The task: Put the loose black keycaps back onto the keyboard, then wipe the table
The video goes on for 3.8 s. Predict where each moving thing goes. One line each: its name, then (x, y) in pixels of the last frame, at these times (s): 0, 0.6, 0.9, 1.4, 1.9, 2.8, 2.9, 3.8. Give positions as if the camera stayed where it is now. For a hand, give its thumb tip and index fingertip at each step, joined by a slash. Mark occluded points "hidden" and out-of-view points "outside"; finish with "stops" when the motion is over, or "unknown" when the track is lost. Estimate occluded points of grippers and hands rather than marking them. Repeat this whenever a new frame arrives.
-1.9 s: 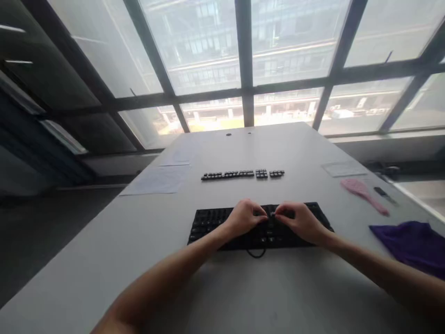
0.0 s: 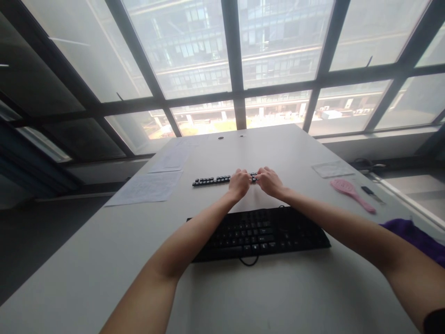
black keycap: (252, 184) (254, 185) (272, 210) (279, 223) (280, 224) hidden hidden hidden
black keycap: (256, 182) (257, 182) (276, 207) (283, 221) (283, 222) hidden hidden hidden
left hand: (251, 180)/(252, 181) (254, 186)/(255, 186) (272, 211)/(271, 210) (277, 222)/(278, 223) (278, 225)/(281, 225) (278, 225)/(280, 229) (279, 224)/(280, 229) (268, 200)/(270, 198)
right hand: (257, 181)/(256, 182) (258, 182)/(257, 186) (278, 205)/(277, 207) (285, 221)/(283, 222) (286, 222)/(284, 224) (285, 223)/(284, 229) (285, 222)/(284, 229) (284, 203)/(280, 205)

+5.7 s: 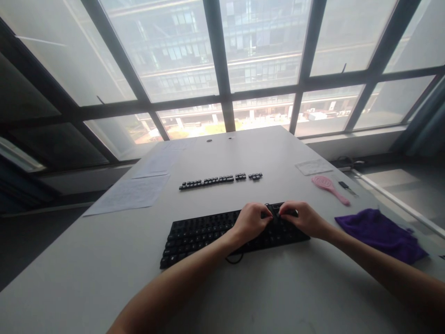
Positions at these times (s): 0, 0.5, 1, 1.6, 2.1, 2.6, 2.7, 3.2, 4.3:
black keycap: hidden hidden hidden hidden hidden hidden hidden (255, 177) (288, 211)
black keycap: hidden hidden hidden hidden hidden (258, 176) (257, 176) (258, 177) (292, 209)
left hand: (272, 219)/(275, 219) (272, 220)/(275, 224) (272, 220)/(275, 224) (275, 219)/(275, 225) (256, 186)/(258, 184) (257, 180)/(257, 182) (258, 180)/(257, 182) (254, 179)/(256, 179) (288, 214)/(291, 213)
right hand: (283, 216)/(280, 217) (283, 215)/(282, 225) (283, 216)/(283, 225) (288, 213)/(280, 219) (279, 187)/(272, 187) (259, 179)/(257, 182) (259, 179)/(258, 182) (260, 178)/(259, 182) (294, 212)/(292, 213)

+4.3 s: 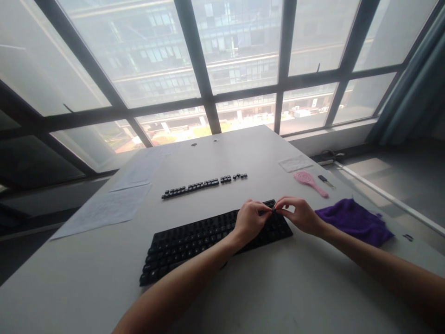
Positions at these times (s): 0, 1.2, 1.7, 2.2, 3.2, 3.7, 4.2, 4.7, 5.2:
black keycap: (163, 198) (163, 198) (163, 198) (163, 198) (163, 198) (163, 198) (163, 198) (165, 200) (158, 206)
left hand: (272, 213)/(274, 212) (271, 219)/(273, 221) (270, 219)/(272, 220) (271, 219)/(272, 222) (271, 219)/(272, 224) (227, 195)/(231, 190) (155, 200)/(156, 197) (164, 199)/(167, 197) (160, 207)/(160, 204)
right hand: (277, 210)/(275, 211) (278, 217)/(275, 221) (277, 218)/(274, 220) (275, 214)/(275, 219) (276, 216)/(277, 222) (279, 204)/(280, 208) (197, 195)/(194, 198) (166, 198)/(170, 200) (166, 204)/(166, 208)

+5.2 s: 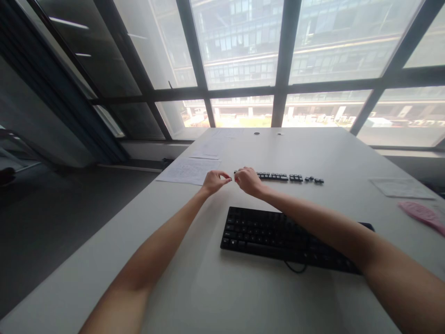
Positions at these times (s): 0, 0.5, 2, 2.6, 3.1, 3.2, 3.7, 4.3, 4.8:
black keycap: (230, 179) (230, 212) (231, 216) hidden hidden hidden hidden hidden hidden
black keycap: (236, 178) (234, 212) (234, 217) hidden hidden hidden hidden hidden hidden
black keycap: hidden (240, 177) (240, 177) (240, 177) (240, 177) (240, 177) (238, 177) (241, 211) (243, 215)
black keycap: hidden (244, 178) (244, 178) (244, 178) (244, 178) (244, 178) (242, 177) (246, 209) (248, 215)
left hand: (231, 180)/(230, 178) (232, 213)/(233, 212) (232, 217)/(238, 217) (234, 215)/(237, 221) (236, 181)/(238, 179) (238, 178)/(241, 175) (239, 179)/(241, 177) (242, 209)/(241, 208) (242, 214)/(244, 214)
right hand: (238, 179)/(236, 183) (236, 214)/(234, 215) (236, 215)/(239, 221) (235, 215)/(239, 224) (251, 181)/(248, 180) (250, 178)/(247, 177) (243, 176)/(243, 180) (249, 208)/(248, 209) (250, 216)/(247, 216)

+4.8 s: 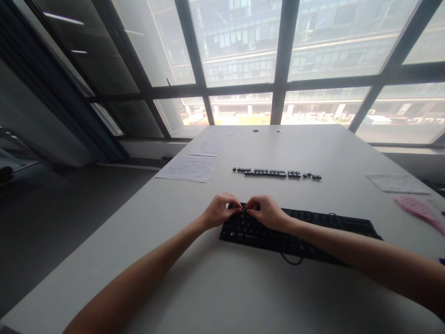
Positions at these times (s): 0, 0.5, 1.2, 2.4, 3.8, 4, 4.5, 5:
black keycap: (246, 174) (246, 174) (246, 174) (246, 175) (254, 213) (255, 213) hidden hidden
black keycap: (250, 174) (250, 174) (250, 174) (249, 175) (259, 212) (258, 213) hidden hidden
left hand: (241, 209)/(243, 210) (241, 209)/(245, 211) (240, 213)/(245, 216) (246, 176)/(248, 176) (253, 213)/(257, 217) (254, 213)/(257, 217) (253, 215)/(257, 220) (250, 183)/(253, 182)
right hand: (249, 211)/(246, 212) (250, 211)/(246, 213) (248, 213)/(249, 222) (250, 174)/(250, 178) (260, 214)/(259, 217) (260, 214)/(260, 221) (257, 217)/(257, 224) (263, 189)/(260, 188)

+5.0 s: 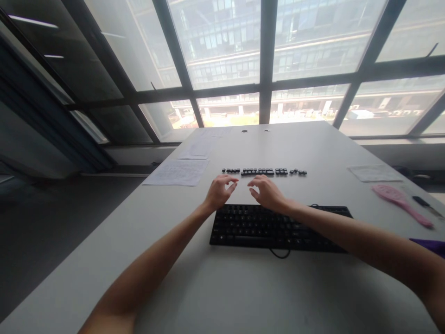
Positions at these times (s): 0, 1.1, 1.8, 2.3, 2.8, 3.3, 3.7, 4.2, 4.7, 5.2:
black keycap: (243, 174) (239, 184) (251, 212) (253, 214) hidden hidden hidden hidden hidden hidden
black keycap: (246, 174) (246, 184) (257, 211) (256, 214) hidden hidden hidden hidden hidden hidden
black keycap: hidden hidden (250, 174) (250, 174) (250, 174) (250, 174) (250, 174) (249, 174) (266, 210) (267, 213)
black keycap: hidden hidden (254, 174) (254, 174) (254, 174) (254, 174) (253, 173) (252, 173) (272, 209) (270, 211)
left hand: (237, 184)/(240, 183) (239, 184)/(239, 184) (252, 212)/(255, 213) (253, 214)/(257, 217) (253, 214)/(256, 218) (247, 175)/(250, 173) (249, 174)/(251, 176) (248, 177)/(249, 177) (263, 211)/(266, 211) (265, 213)/(267, 216)
right hand: (250, 189)/(247, 189) (247, 185)/(246, 186) (258, 212)/(257, 215) (258, 214)/(257, 220) (257, 217)/(258, 221) (257, 175)/(255, 175) (253, 174)/(252, 177) (255, 174)/(252, 176) (272, 210)/(269, 211) (271, 214)/(268, 216)

